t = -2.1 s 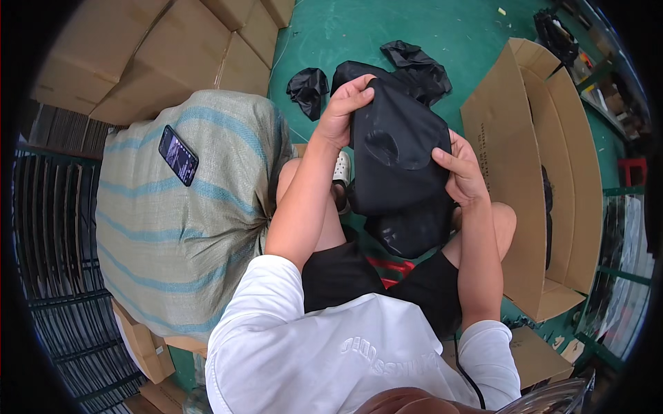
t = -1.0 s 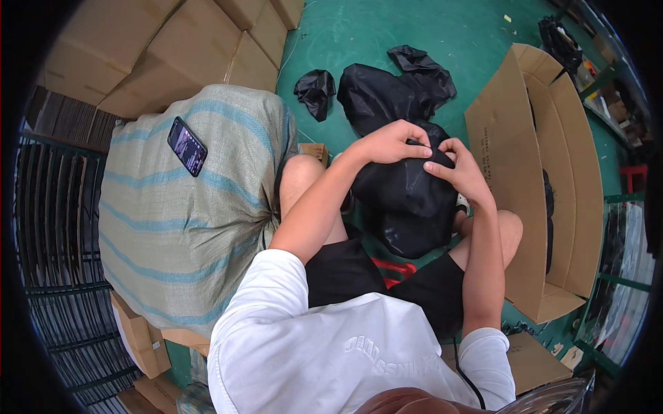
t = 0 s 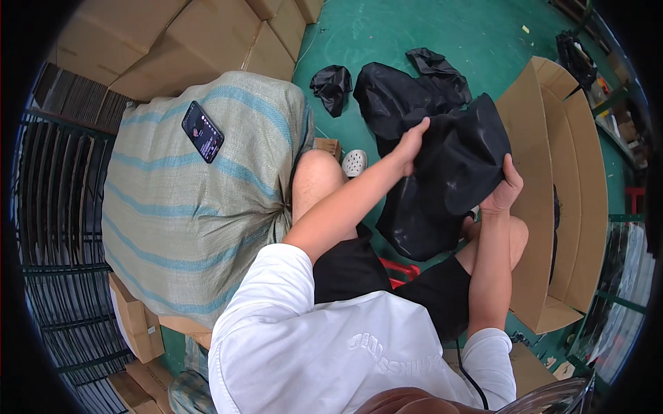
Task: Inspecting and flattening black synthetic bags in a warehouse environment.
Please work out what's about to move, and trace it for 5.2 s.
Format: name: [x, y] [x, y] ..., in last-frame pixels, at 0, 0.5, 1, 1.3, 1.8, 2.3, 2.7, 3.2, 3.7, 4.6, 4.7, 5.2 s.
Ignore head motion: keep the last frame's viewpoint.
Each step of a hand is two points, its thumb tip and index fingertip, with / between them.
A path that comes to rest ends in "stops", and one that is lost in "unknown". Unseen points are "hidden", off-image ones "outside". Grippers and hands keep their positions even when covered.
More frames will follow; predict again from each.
black synthetic bag: [456, 160] [439, 164] [433, 159] [435, 159] [452, 148] [454, 154] [456, 172] [463, 189] [466, 179] [457, 162] [454, 160] [448, 161]
left hand: [434, 118]/[438, 137] [415, 113]/[432, 116] [428, 127]/[431, 117] [435, 138]/[440, 128] [433, 134]/[436, 125] [413, 119]/[411, 107] [431, 134]/[439, 119] [453, 155]/[463, 165] [445, 140]/[464, 144] [434, 125]/[451, 121] [432, 120]/[447, 117] [429, 118]/[445, 115]
right hand: [509, 157]/[490, 136] [489, 188]/[475, 177] [467, 134]/[468, 132] [467, 138]/[465, 138] [503, 141]/[495, 126] [502, 158]/[493, 134] [502, 167]/[493, 146] [508, 176]/[499, 157] [512, 175]/[506, 159] [517, 165]/[505, 141] [513, 161]/[498, 136] [480, 159]/[472, 145]

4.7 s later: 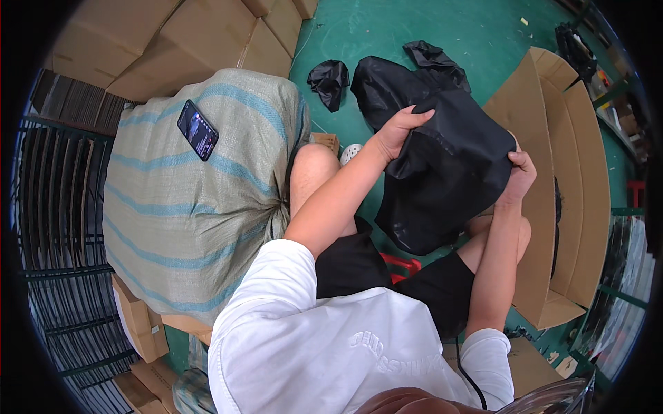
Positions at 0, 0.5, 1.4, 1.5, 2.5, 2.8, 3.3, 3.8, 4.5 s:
black synthetic bag: [454, 153] [448, 154] [450, 155] [450, 158] [444, 148] [442, 154] [431, 209] [447, 262] [425, 189]
left hand: [431, 112]/[447, 110] [428, 110]/[445, 108] [424, 114]/[440, 110] [422, 117]/[439, 113] [394, 92]/[406, 66] [387, 103]/[406, 74] [389, 188]/[401, 156] [412, 249]/[439, 193] [411, 119]/[410, 119]
right hand: [514, 155]/[499, 129] [481, 152]/[472, 138] [504, 146]/[487, 135] [507, 147]/[489, 136] [516, 140]/[494, 130] [514, 139]/[494, 133] [504, 181]/[488, 175] [500, 234]/[499, 222] [464, 142]/[463, 144]

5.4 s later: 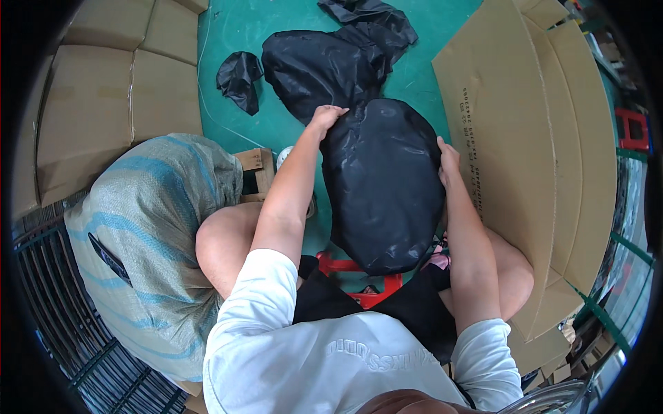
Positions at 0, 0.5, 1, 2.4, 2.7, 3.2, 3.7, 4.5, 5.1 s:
black synthetic bag: [383, 186] [383, 185] [385, 189] [385, 182] [382, 175] [377, 166] [377, 192] stops
left hand: [343, 111]/[345, 110] [324, 138]/[322, 134] [342, 205]/[339, 202] [334, 237]/[344, 241] [336, 232]/[349, 234] [328, 226]/[338, 228] [353, 208]/[334, 204] [387, 216]/[348, 201] [305, 127]/[309, 132]
right hand: [437, 137]/[434, 141] [437, 162]/[434, 163] [419, 205]/[415, 200] [425, 235]/[414, 240] [424, 231]/[414, 233] [425, 213]/[412, 210] outside outside [385, 187]/[394, 177]

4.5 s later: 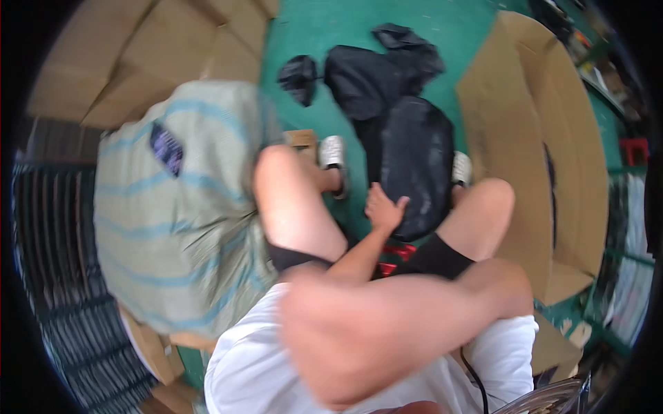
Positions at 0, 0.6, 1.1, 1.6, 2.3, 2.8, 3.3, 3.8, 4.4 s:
black synthetic bag: [363, 81] [363, 81] [356, 85] [345, 74] [340, 93] [369, 120] [388, 101] [376, 103] [378, 95]
left hand: [405, 198]/[373, 183] [342, 130]/[345, 135] [358, 130]/[361, 131] [327, 103]/[333, 108] [310, 64]/[336, 63] [369, 77]/[374, 85] [351, 66]/[358, 65] [339, 56]/[351, 68] [320, 60]/[348, 60]
right hand: [348, 321]/[363, 318] [407, 141]/[413, 137] [410, 143]/[415, 134] [409, 142]/[411, 131] [394, 125]/[409, 75] [394, 109]/[388, 106] [437, 87]/[426, 77] [428, 96]/[423, 89] [452, 97]/[431, 83]

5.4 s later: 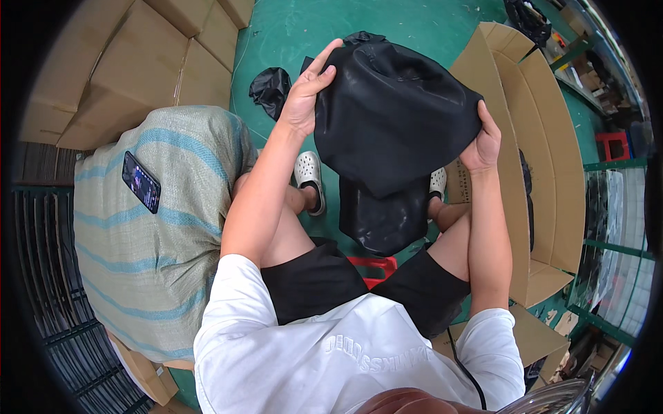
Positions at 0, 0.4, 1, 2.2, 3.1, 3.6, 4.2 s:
black synthetic bag: [394, 116] [392, 116] [388, 132] [385, 165] [398, 154] [355, 161] [395, 112]
left hand: [334, 66]/[340, 42] [339, 72]/[339, 45] [340, 80]/[347, 49] [398, 139]/[407, 109] [353, 113]/[359, 111] [379, 130]/[386, 129] [366, 93]/[347, 97]
right hand: [482, 104]/[463, 93] [476, 102]/[462, 92] [457, 121]/[444, 109] [381, 156]/[381, 150] [444, 124]/[434, 119] [375, 152]/[378, 124] [440, 98]/[420, 87]

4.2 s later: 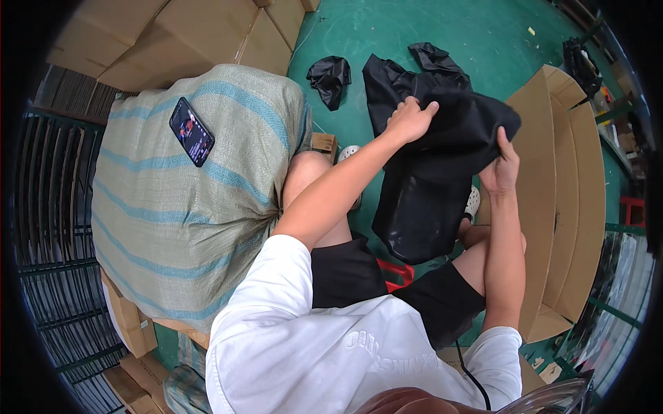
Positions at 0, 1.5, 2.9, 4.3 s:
black synthetic bag: [458, 129] [452, 141] [462, 150] [443, 194]
left hand: [434, 105]/[413, 103] [439, 105]/[439, 113] [418, 83]/[433, 103] [424, 123]/[428, 130]
right hand: [503, 128]/[486, 113] [515, 150]/[510, 131] [526, 133]/[510, 122] [501, 185]/[496, 177]

